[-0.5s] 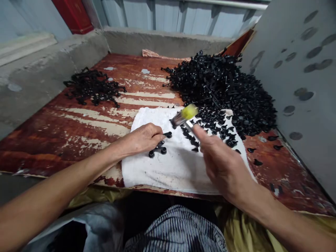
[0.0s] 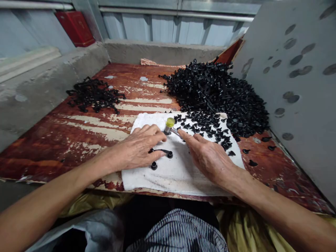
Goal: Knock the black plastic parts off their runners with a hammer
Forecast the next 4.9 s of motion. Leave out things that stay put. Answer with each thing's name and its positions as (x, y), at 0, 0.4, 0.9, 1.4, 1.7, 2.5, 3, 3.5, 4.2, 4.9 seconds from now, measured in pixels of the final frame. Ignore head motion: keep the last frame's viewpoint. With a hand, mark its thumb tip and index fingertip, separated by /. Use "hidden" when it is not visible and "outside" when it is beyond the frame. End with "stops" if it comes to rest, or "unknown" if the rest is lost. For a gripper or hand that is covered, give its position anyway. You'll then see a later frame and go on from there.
small hammer with yellow and black tips: (177, 133) (190, 144) (196, 152) (201, 147) (201, 146) (201, 147) (195, 142) (180, 128) (188, 127) (224, 146)
black branched plastic runner: (156, 153) (159, 152) (158, 151) (160, 139) (161, 140) (161, 140) (160, 140) (161, 140) (157, 138) hidden
left hand: (161, 150)/(160, 148) (154, 141)/(146, 139) (156, 140)/(155, 136) (164, 131)/(165, 135) (165, 131)/(166, 134) (165, 131)/(166, 134) (165, 131)/(166, 136) (164, 132)/(164, 137) (158, 129)/(159, 134) (194, 107)/(195, 109)
right hand: (194, 146)/(177, 130) (203, 158)/(189, 140) (208, 165)/(193, 145) (209, 159)/(197, 141) (209, 160)/(198, 141) (210, 158)/(201, 143) (207, 154)/(193, 136) (203, 145)/(184, 125) (209, 146)/(191, 127) (231, 151)/(221, 138)

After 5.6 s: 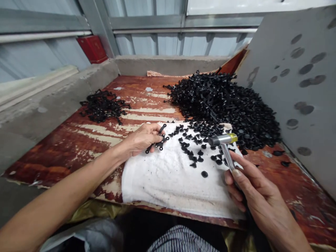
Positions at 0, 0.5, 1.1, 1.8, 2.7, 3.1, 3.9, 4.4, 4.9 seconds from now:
small hammer with yellow and black tips: (230, 161) (224, 161) (226, 160) (228, 162) (203, 150) (194, 146) (194, 142) (210, 146) (214, 155)
black branched plastic runner: (159, 139) (165, 133) (162, 142) (167, 143) (168, 144) (170, 143) stops
left hand: (166, 142)/(165, 137) (166, 135)/(169, 132) (167, 142)/(168, 139) (175, 141)/(174, 141) (176, 142)/(174, 140) (178, 142)/(175, 140) (174, 144)/(172, 143) (170, 144)/(169, 135) (171, 146)/(171, 140)
right hand: (232, 167)/(226, 151) (226, 170)/(220, 155) (230, 169)/(223, 154) (231, 171)/(226, 153) unknown

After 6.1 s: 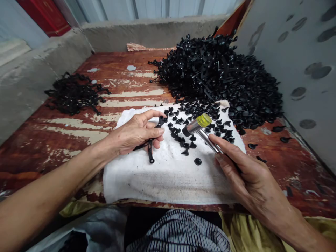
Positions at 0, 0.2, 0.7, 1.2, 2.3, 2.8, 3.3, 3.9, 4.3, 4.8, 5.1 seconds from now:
small hammer with yellow and black tips: (209, 142) (209, 142) (209, 142) (209, 142) (209, 142) (209, 142) (209, 142) (209, 142) (209, 142) (190, 117) (193, 113)
black branched plastic runner: (151, 140) (149, 143) (148, 144) (149, 143) (155, 135) (157, 133) (157, 134) (157, 133) (156, 132) stops
left hand: (167, 131)/(165, 118) (163, 130)/(163, 121) (158, 134)/(159, 123) (159, 142)/(162, 118) (164, 130)/(161, 118) (165, 129)/(162, 118) (162, 129)/(162, 119) (162, 128)/(163, 119) (161, 128)/(162, 121) (158, 130)/(160, 122) (158, 130)/(160, 125)
right hand: (220, 157)/(209, 138) (220, 157)/(208, 138) (220, 157)/(206, 137) (219, 158)/(207, 137) (220, 158)/(206, 138) (220, 158)/(207, 137) (221, 159)/(208, 138) (219, 159)/(207, 137) (219, 158)/(206, 137) (210, 137)/(190, 114) (209, 137)/(189, 113)

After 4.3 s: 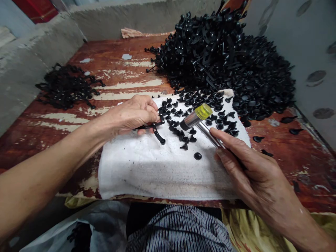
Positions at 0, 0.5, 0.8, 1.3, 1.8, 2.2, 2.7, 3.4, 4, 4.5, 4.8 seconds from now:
small hammer with yellow and black tips: (210, 135) (189, 108) (192, 104) (188, 109) (198, 130) (187, 128) (187, 118) (209, 127) (208, 127) (186, 112) (186, 111)
black branched plastic runner: (153, 126) (151, 126) (150, 127) (150, 130) (142, 125) (146, 127) (146, 127) (154, 125) stops
left hand: (158, 121)/(159, 113) (155, 123)/(156, 115) (154, 124)/(156, 118) (156, 127)/(156, 121) (140, 120)/(136, 104) (143, 128)/(147, 130) (152, 123)/(148, 130) (163, 121)/(154, 128) stops
right hand: (220, 153)/(206, 131) (211, 130)/(188, 105) (210, 130)/(188, 103) (205, 132)/(185, 110) (198, 138)/(188, 129) (206, 143)/(185, 124) (204, 131)/(188, 115) (221, 143)/(207, 123) (220, 141)/(206, 121) (208, 129)/(188, 108) (209, 128)/(187, 108)

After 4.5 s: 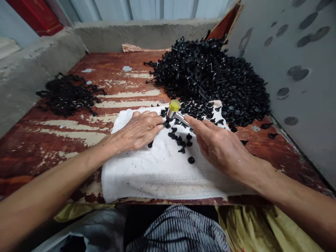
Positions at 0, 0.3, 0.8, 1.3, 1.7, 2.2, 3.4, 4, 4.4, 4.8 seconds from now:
small hammer with yellow and black tips: (183, 120) (183, 119) (181, 121) (192, 131) (209, 136) (209, 137) (201, 125) (199, 131) (235, 127) (253, 141)
black branched plastic runner: (156, 130) (157, 130) (158, 130) (156, 131) (166, 125) (168, 127) (169, 127) (168, 130) (140, 104) hidden
left hand: (163, 127)/(154, 134) (163, 127)/(154, 135) (164, 125)/(159, 132) (153, 133)/(155, 135) (167, 127)/(167, 133) (168, 127)/(169, 133) (168, 127)/(169, 134) (168, 128)/(169, 135) (137, 106)/(140, 106) (191, 134)/(192, 116)
right hand: (203, 134)/(185, 116) (203, 134)/(184, 116) (203, 134)/(184, 117) (218, 149)/(195, 129) (225, 151)/(209, 133) (226, 152)/(210, 134) (222, 149)/(201, 126) (222, 149)/(200, 128) (237, 138)/(227, 120) (250, 138)/(246, 132)

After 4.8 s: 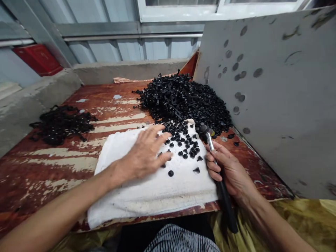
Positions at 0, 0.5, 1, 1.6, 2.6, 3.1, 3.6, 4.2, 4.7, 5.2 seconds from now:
handful of small black plastic caps: (174, 146) (184, 144) (150, 161) (151, 162) (152, 161) (149, 162) stops
left hand: (166, 150)/(167, 135) (188, 155)/(194, 149) (136, 162)/(142, 162) (141, 156)/(140, 160) (140, 173)/(148, 161) (150, 193)/(157, 171) (126, 177)/(133, 168) (128, 163)/(135, 151) (126, 158)/(132, 147) (131, 152)/(137, 146)
right hand: (208, 150)/(210, 145) (212, 151)/(210, 142) (209, 151)/(208, 144) (208, 150)/(207, 145) (207, 152)/(207, 146) (205, 154)/(207, 147) stops

